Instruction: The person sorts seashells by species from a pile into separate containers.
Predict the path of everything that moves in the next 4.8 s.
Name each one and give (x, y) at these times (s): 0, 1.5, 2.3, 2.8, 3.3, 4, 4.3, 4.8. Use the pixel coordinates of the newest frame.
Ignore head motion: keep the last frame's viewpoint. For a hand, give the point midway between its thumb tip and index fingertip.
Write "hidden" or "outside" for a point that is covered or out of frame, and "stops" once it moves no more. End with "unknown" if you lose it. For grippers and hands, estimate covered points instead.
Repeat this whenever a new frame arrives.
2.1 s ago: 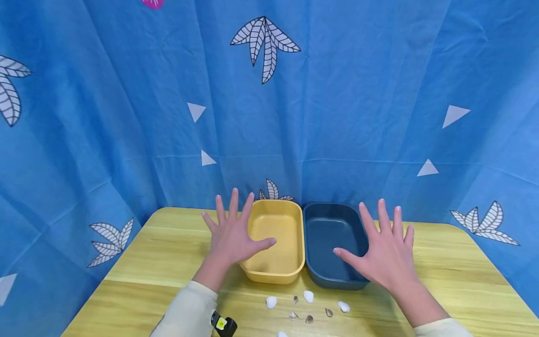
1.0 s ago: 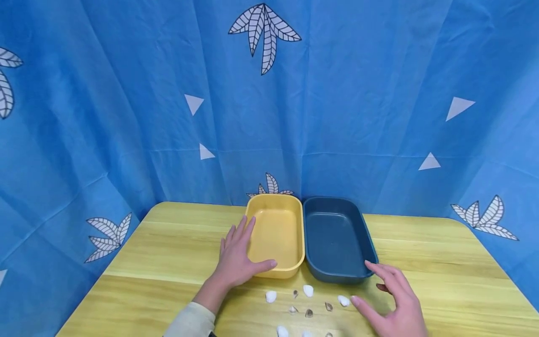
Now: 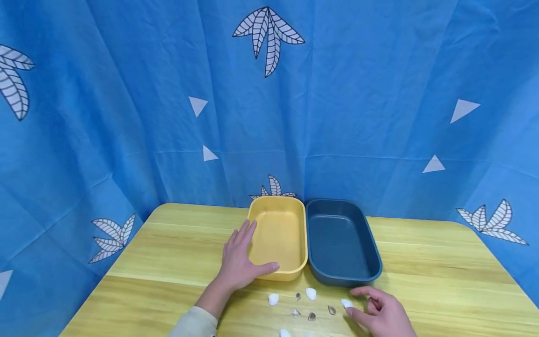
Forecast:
white seashell: (346, 303) (349, 307) (350, 280) (326, 236) (299, 210) (290, 210) (291, 214) (290, 214)
right hand: (347, 300) (347, 308) (350, 284) (326, 239) (300, 212) (292, 211) (292, 215) (292, 216)

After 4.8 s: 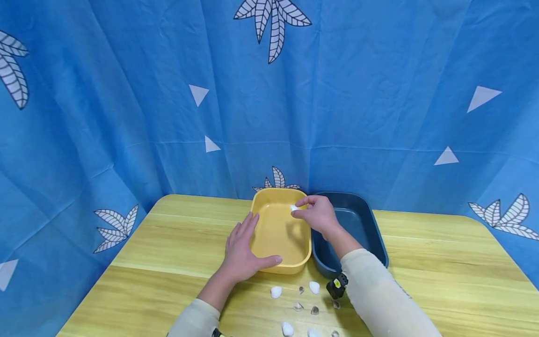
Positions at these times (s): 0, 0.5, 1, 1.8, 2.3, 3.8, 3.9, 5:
white seashell: (294, 208) (291, 231) stops
white seashell: (314, 287) (314, 287) (314, 287) (314, 287) (314, 287) (315, 295) (315, 296) (315, 300)
right hand: (296, 210) (296, 209) (299, 213) (309, 253) (313, 281) (318, 298) stops

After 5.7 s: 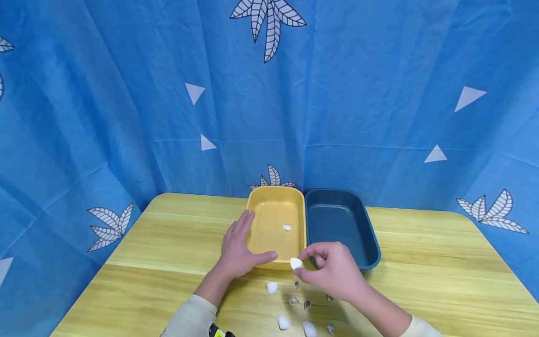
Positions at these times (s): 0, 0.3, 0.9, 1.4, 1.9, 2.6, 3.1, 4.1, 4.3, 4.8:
white seashell: (296, 264) (292, 239) (279, 209) (277, 206) (273, 210) (252, 238) stops
right hand: (297, 266) (294, 241) (281, 211) (279, 207) (275, 211) (276, 209) (282, 218) (276, 276) (274, 281) (273, 287)

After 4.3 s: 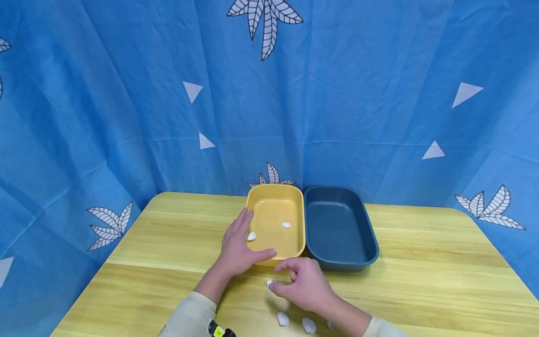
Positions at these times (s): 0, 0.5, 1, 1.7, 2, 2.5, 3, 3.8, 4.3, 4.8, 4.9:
white seashell: (269, 284) (271, 285) (271, 285) (270, 290) (271, 290) (273, 280) (276, 243) (272, 204) (270, 207) (272, 221) (272, 221)
right hand: (273, 278) (272, 285) (273, 286) (271, 292) (272, 292) (274, 281) (279, 244) (275, 207) stops

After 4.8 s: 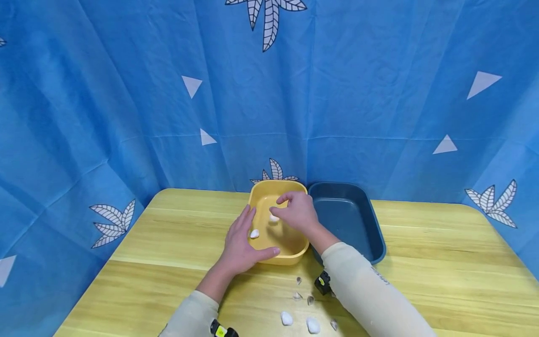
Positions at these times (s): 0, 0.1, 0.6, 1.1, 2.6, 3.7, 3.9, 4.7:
white seashell: (312, 326) (312, 326) (312, 326) (312, 326) (312, 326) (312, 323) (312, 319) (299, 240)
right hand: (276, 206) (276, 206) (281, 206) (290, 230) (315, 322) (314, 323) (312, 319) (302, 243)

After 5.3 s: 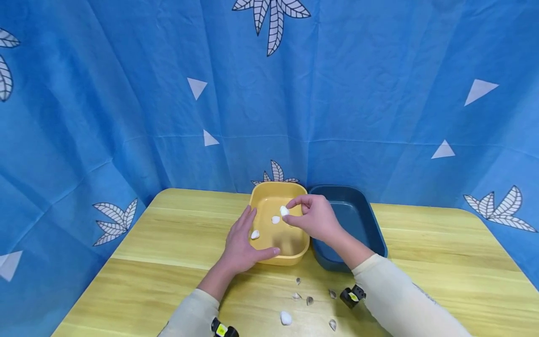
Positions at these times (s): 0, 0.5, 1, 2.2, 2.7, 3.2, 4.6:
white seashell: (284, 211) (281, 209) (280, 212) (282, 230) stops
right hand: (286, 213) (284, 211) (282, 213) (286, 233) (289, 268) (284, 302) (287, 318)

